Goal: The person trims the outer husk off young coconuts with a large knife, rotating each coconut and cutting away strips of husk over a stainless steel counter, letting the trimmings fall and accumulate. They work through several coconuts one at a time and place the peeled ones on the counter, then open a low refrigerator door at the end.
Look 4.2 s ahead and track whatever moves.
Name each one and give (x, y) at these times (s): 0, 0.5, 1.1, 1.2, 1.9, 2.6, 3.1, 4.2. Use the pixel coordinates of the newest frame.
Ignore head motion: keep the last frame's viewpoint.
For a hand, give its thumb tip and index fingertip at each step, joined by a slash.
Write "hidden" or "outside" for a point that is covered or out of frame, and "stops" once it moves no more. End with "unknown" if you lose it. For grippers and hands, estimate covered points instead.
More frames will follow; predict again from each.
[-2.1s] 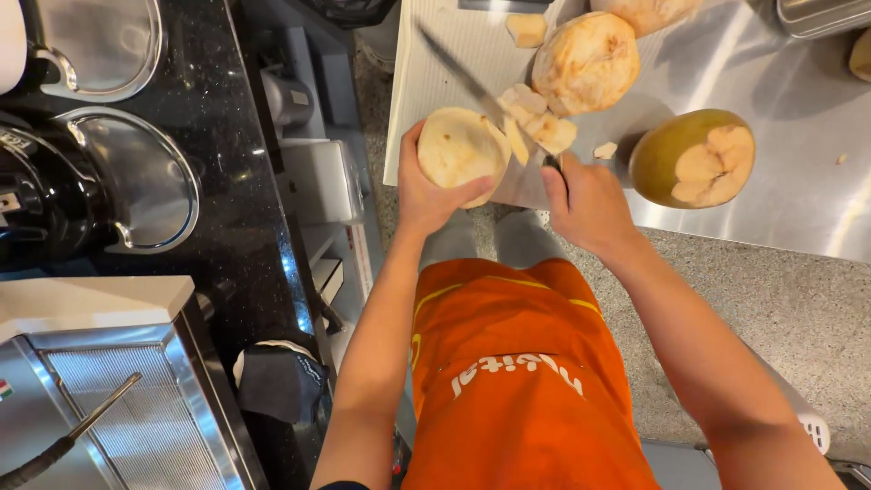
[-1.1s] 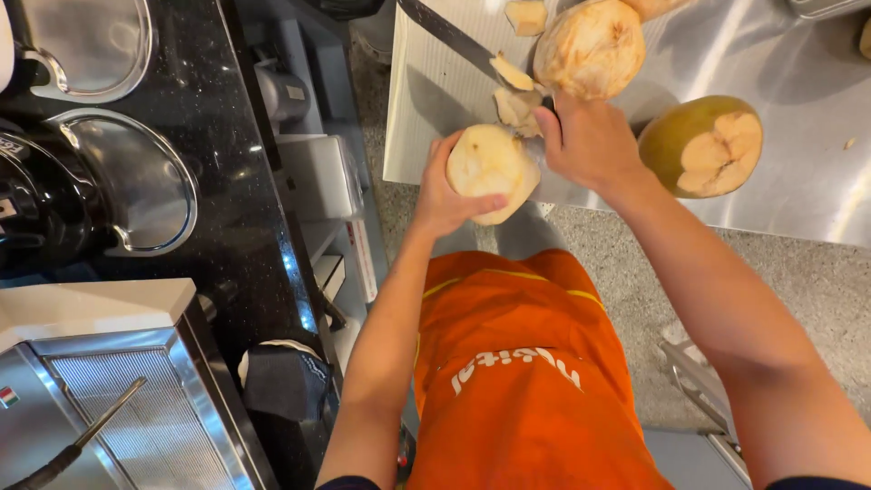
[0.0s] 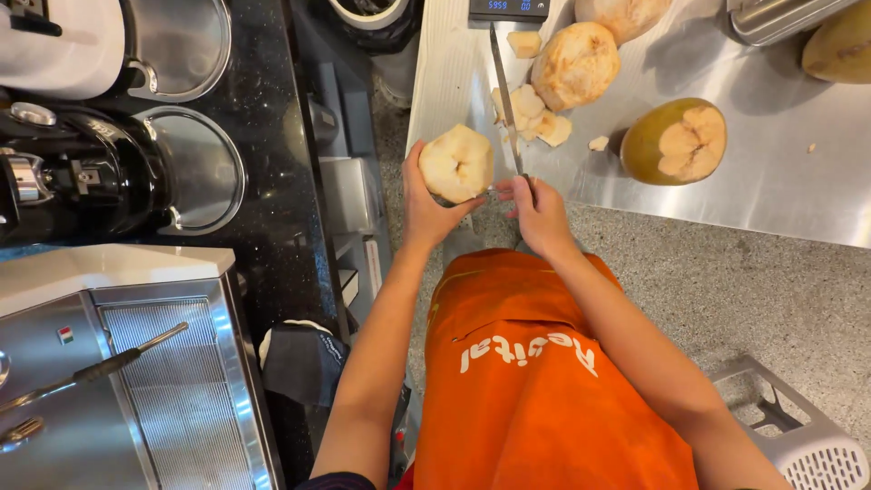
large black-handled knife: (510, 125) (515, 129) (508, 114) (514, 112) (550, 100) outside outside (705, 233)
peeled white coconut: (456, 163) (461, 161) (462, 157) (461, 162) (475, 160) (785, 183) (788, 210) (510, 39)
left hand: (481, 200)/(420, 144) (465, 180)/(462, 157) (462, 166)/(453, 166) (455, 162)/(448, 163) (494, 197)/(445, 129) (773, 238)/(768, 130) (787, 243)/(750, 182) (541, 77)/(476, 26)
right hand: (517, 179)/(502, 186) (519, 192)/(510, 201) (498, 185)/(508, 191) (485, 186)/(503, 157) (506, 156)/(524, 169) outside/(862, 246) (868, 271)/(802, 268) (677, 265)/(640, 268)

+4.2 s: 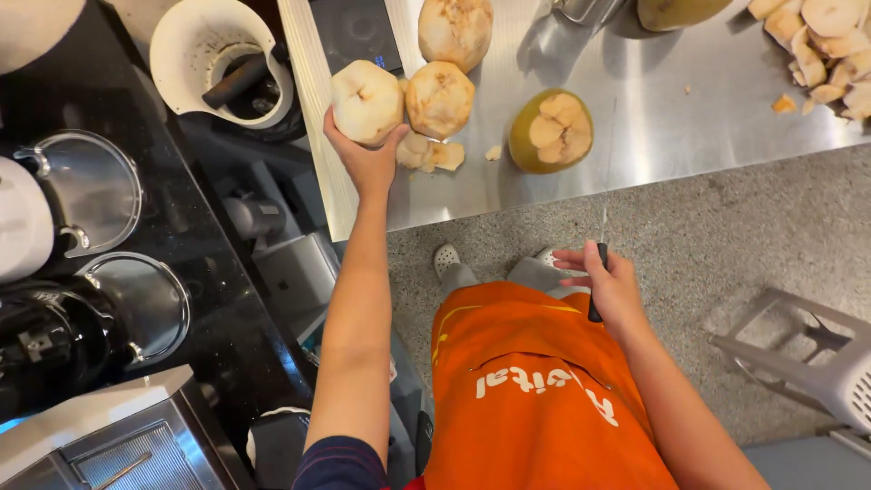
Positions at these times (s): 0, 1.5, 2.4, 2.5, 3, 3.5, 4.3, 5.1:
large black-handled knife: (606, 204) (643, 127) (751, 176) (779, 198) outside (865, 203) (826, 296) (763, 157)
small bunch of husk trimmings: (429, 152) (439, 152) (616, 112) (658, 95) (823, 11) (815, 20) stops
left hand: (406, 122)/(334, 102) (475, 151)/(408, 139) (649, 126)/(624, 91) (692, 107)/(669, 74) (827, 12)/(788, 0) (708, 273)/(700, 285) (670, 396)/(670, 396) (662, 245)/(631, 243)
right hand: (592, 243)/(567, 255) (571, 177)/(576, 175) (680, 218)/(670, 209) (713, 235)/(701, 228) (862, 217)/(836, 215) (865, 260)/(835, 270) (800, 352)/(819, 363) (762, 215)/(777, 230)

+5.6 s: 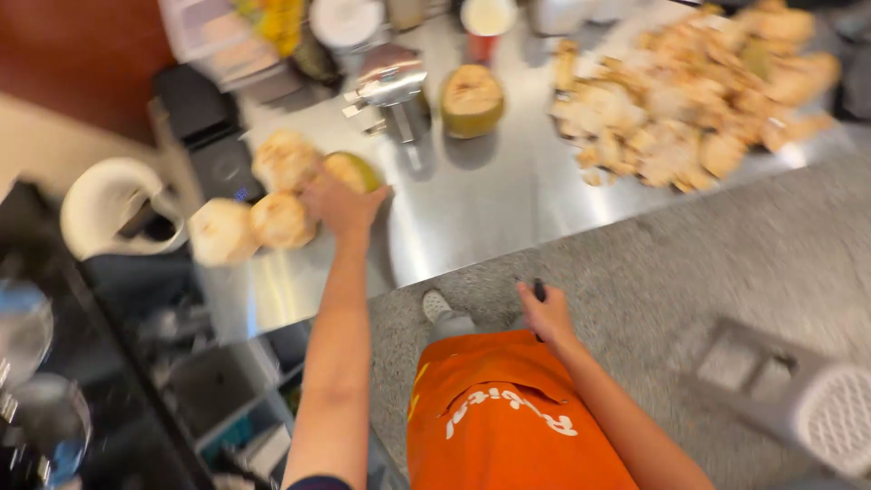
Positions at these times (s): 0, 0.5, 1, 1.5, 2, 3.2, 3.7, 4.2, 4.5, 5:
large black-handled knife: (532, 256) (560, 264) (558, 328) (529, 354) (534, 268) (535, 202) (544, 219) (566, 222) (594, 220) (608, 238)
green coconut with cut top: (348, 180) (472, 194) (535, 209) (538, 225) (483, 200) stops
left hand: (387, 190)/(314, 160) (499, 223)/(472, 161) (534, 247)/(559, 188) (522, 261)/(552, 194) (492, 240)/(471, 168) (573, 261)/(567, 259) (561, 239)/(555, 229) (557, 228)/(553, 219) (583, 186)/(580, 182) (580, 170)/(571, 141)
right hand: (524, 283)/(531, 304) (538, 294)/(536, 317) (527, 328)/(513, 345) (522, 345)/(499, 350) (524, 288)/(505, 296) (535, 272)/(552, 250) (551, 277)/(569, 266) (572, 276)/(588, 265) (594, 274)/(612, 266) (604, 285)/(613, 289)

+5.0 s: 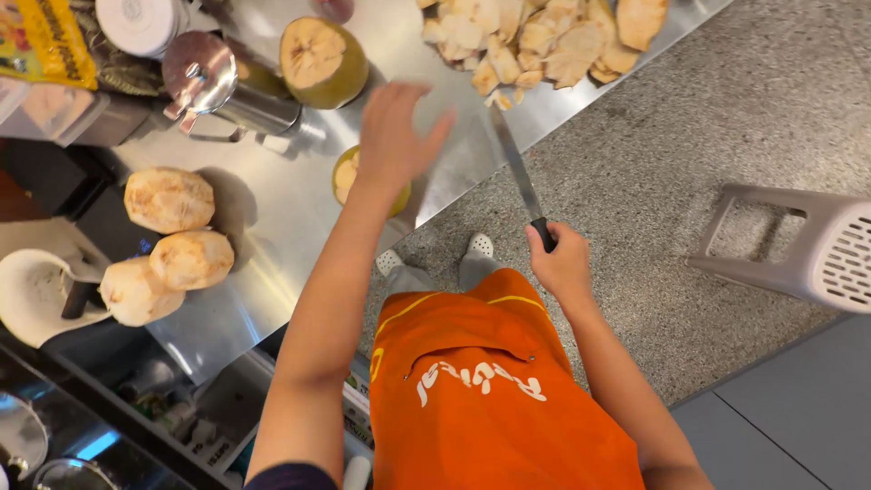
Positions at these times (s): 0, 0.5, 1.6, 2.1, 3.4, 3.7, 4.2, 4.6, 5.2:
large black-handled knife: (521, 177) (419, 185) (351, 216) (357, 215) (387, 226) (368, 226) (357, 220) (361, 202) (356, 190)
green coconut with cut top: (367, 181) (321, 221) (321, 221) (326, 219) (318, 216) (308, 223) (318, 228) (327, 228) (321, 220)
left hand: (449, 121)/(426, 90) (324, 246)/(278, 198) (307, 202)/(295, 187) (311, 208)/(300, 194) (304, 204)/(295, 192) (282, 212)/(277, 200) (300, 222)/(293, 208) (310, 221)/(300, 206) (297, 205)/(289, 192)
right hand: (527, 231)/(542, 230) (437, 233)/(439, 252) (366, 256)/(381, 270) (367, 257)/(383, 270) (401, 266)/(414, 276) (379, 261)/(393, 274) (378, 267)/(385, 280) (378, 241)/(388, 255) (373, 222)/(383, 233)

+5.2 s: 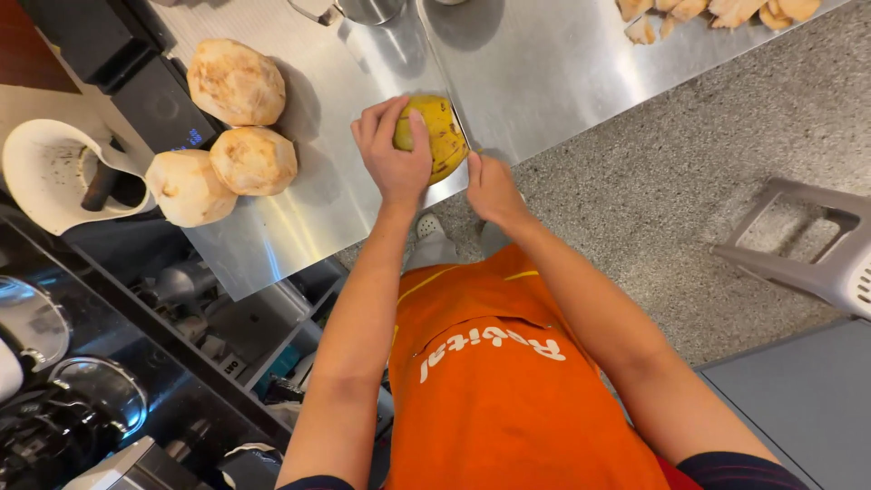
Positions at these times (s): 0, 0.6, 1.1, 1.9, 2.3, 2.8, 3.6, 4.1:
large black-handled knife: (456, 112) (457, 108) (454, 109) (447, 107) (459, 122) (481, 151) (467, 155) (466, 140)
green coconut with cut top: (429, 137) (426, 132) (422, 130) (408, 127) (421, 127) (410, 129) (420, 142) (429, 126)
left hand: (413, 114)/(407, 96) (409, 103)/(403, 90) (408, 100)/(403, 86) (389, 98)/(386, 85) (403, 87)/(401, 78) (385, 88)/(382, 76) (427, 177)/(416, 83) (440, 170)/(417, 84)
right hand: (471, 152)/(472, 167) (467, 153)/(467, 169) (471, 153)/(470, 173) (465, 153)/(471, 171) (473, 168)/(477, 185) (495, 204)/(492, 228) (486, 210)/(481, 229) (477, 186)/(472, 207)

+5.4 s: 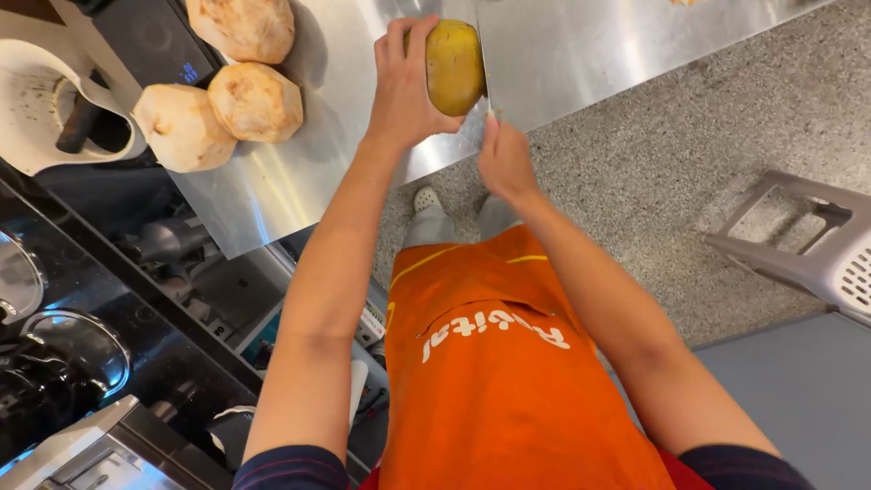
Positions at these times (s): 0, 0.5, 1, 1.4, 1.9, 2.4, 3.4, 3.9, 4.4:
large black-handled knife: (485, 68) (515, 53) (510, 34) (505, 29) (507, 22) (541, 31) (477, 79) (475, 60) (472, 68)
green coconut with cut top: (449, 67) (436, 52) (431, 68) (433, 71) (442, 74) (439, 63) (444, 55) (441, 62) (432, 51)
left hand: (462, 111)/(435, 17) (451, 108)/(411, 7) (443, 119)/(413, 16) (446, 124)/(418, 21) (450, 124)/(431, 22) (450, 116)/(423, 7) (465, 91)/(424, 5) (463, 95)/(416, 11) (458, 87)/(406, 3)
right hand: (492, 122)/(488, 140) (520, 110)/(516, 130) (475, 89)/(480, 87) (473, 87)/(480, 96) (486, 86)/(499, 94) (514, 88)/(509, 111) (479, 134)/(475, 157) (485, 103)/(480, 125) (480, 129)/(476, 153)

